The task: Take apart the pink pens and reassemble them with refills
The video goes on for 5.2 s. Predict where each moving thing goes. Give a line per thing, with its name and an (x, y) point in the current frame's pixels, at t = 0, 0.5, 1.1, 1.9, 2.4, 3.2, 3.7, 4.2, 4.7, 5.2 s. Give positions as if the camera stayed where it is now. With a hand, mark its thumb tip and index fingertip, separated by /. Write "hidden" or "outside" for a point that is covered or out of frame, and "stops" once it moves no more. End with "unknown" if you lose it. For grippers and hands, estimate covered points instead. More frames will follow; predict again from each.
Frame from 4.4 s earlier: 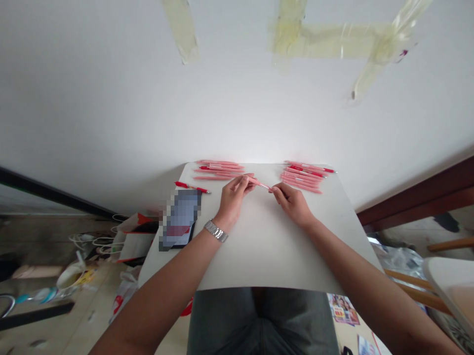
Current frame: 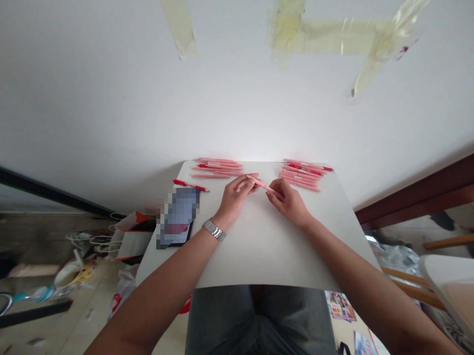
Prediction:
pink pen grip section: (256, 180) (256, 181) (253, 179) (246, 176) (241, 175) (245, 181) (246, 188) hidden hidden hidden
left hand: (255, 181)/(259, 179) (255, 180)/(259, 183) (251, 177)/(255, 179) (243, 172)/(250, 179) (237, 170)/(244, 177) (248, 178)/(248, 180) (251, 190)/(251, 183) stops

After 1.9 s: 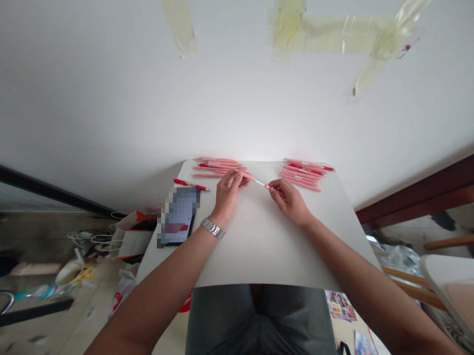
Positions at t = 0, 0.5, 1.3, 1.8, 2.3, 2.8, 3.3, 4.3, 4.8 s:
pink pen grip section: (246, 176) (241, 174) (245, 181) (246, 187) hidden hidden hidden (248, 195) (248, 195)
left hand: (243, 172)/(250, 178) (238, 169)/(244, 176) (249, 177)/(248, 179) (251, 189)/(251, 182) (253, 191)/(251, 184) (253, 191)/(252, 185) (254, 191)/(252, 185) (255, 180)/(255, 178) (257, 183)/(257, 181)

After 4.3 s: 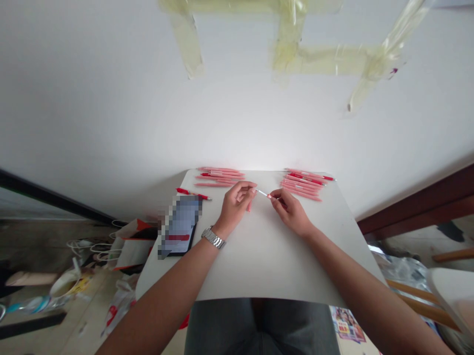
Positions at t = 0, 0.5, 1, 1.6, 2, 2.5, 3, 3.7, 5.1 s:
left hand: (257, 190)/(256, 187) (259, 192)/(258, 190) (263, 196)/(261, 193) (260, 194)/(260, 192) (255, 189)/(252, 188) (256, 191)/(251, 190) (257, 191)/(249, 189) (254, 192)/(248, 187) (248, 198)/(247, 196)

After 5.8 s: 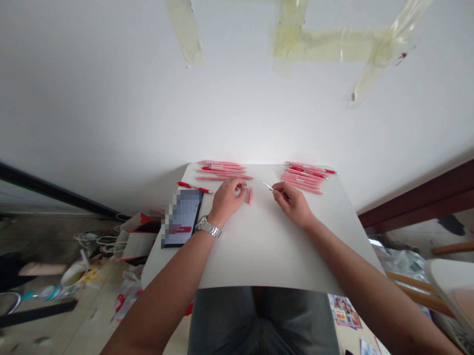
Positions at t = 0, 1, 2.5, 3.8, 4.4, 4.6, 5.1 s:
pink pen barrel: (280, 194) (277, 195) (278, 195) (275, 203) stops
white pen refill: (269, 186) (266, 188) (255, 184) (263, 197) stops
left hand: (243, 189)/(246, 187) (262, 190)/(261, 186) (245, 177)/(245, 181) (263, 189)/(260, 189) (261, 189)/(258, 187) stops
right hand: (275, 193)/(273, 192) (272, 196)/(270, 194) (274, 196)/(269, 193) (265, 203)/(267, 206) (268, 201)/(272, 206) stops

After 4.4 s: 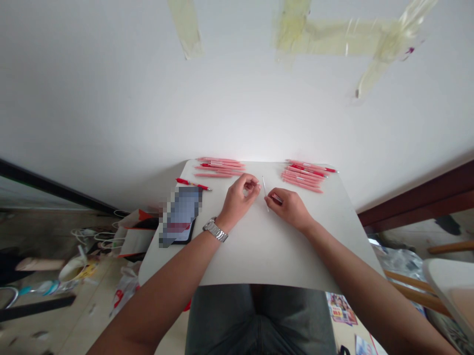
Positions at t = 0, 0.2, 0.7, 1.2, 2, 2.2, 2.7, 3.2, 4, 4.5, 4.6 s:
pink pen barrel: (276, 200) (276, 200) (277, 200) (279, 196) (284, 193) (284, 193) (283, 192) (279, 195) (271, 199) (271, 191) (271, 189)
left hand: (261, 187)/(258, 184) (259, 187)/(257, 183) (257, 186)/(258, 184) (263, 195)/(267, 190) (259, 198)/(264, 199) (259, 197)/(263, 198) (256, 191)/(263, 188) (262, 192)/(265, 188) (271, 199)/(271, 199) (261, 189)/(261, 187) (260, 187)/(259, 185)
right hand: (268, 199)/(271, 204) (270, 199)/(274, 204) (269, 198)/(275, 204) (271, 193)/(275, 200) (275, 189)/(277, 196) (275, 188)/(277, 196) (274, 189)/(277, 196) (272, 194)/(270, 198) (268, 201)/(274, 208) (268, 199)/(267, 184) (270, 195)/(270, 183)

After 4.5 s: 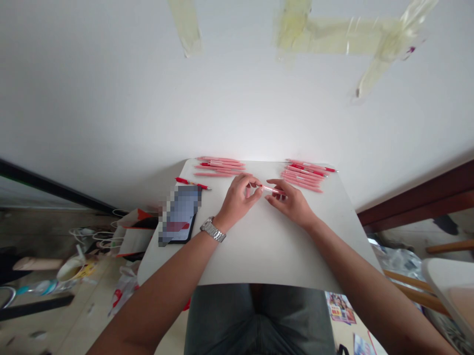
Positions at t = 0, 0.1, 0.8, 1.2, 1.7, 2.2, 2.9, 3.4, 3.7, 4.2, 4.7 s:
left hand: (261, 188)/(261, 187) (259, 186)/(259, 184) (259, 187)/(259, 182) (259, 186)/(260, 183) (259, 188)/(260, 185) (259, 191)/(261, 189) (260, 195)/(261, 192) (260, 200)/(258, 197) (259, 195)/(256, 198) (256, 192)/(255, 193) (257, 193)/(258, 192)
right hand: (268, 199)/(267, 184) (270, 194)/(269, 182) (274, 188)/(274, 185) (274, 188)/(274, 185) (273, 188)/(275, 185) (272, 189)/(274, 186) (272, 190)/(274, 188) (276, 187)/(278, 186) stops

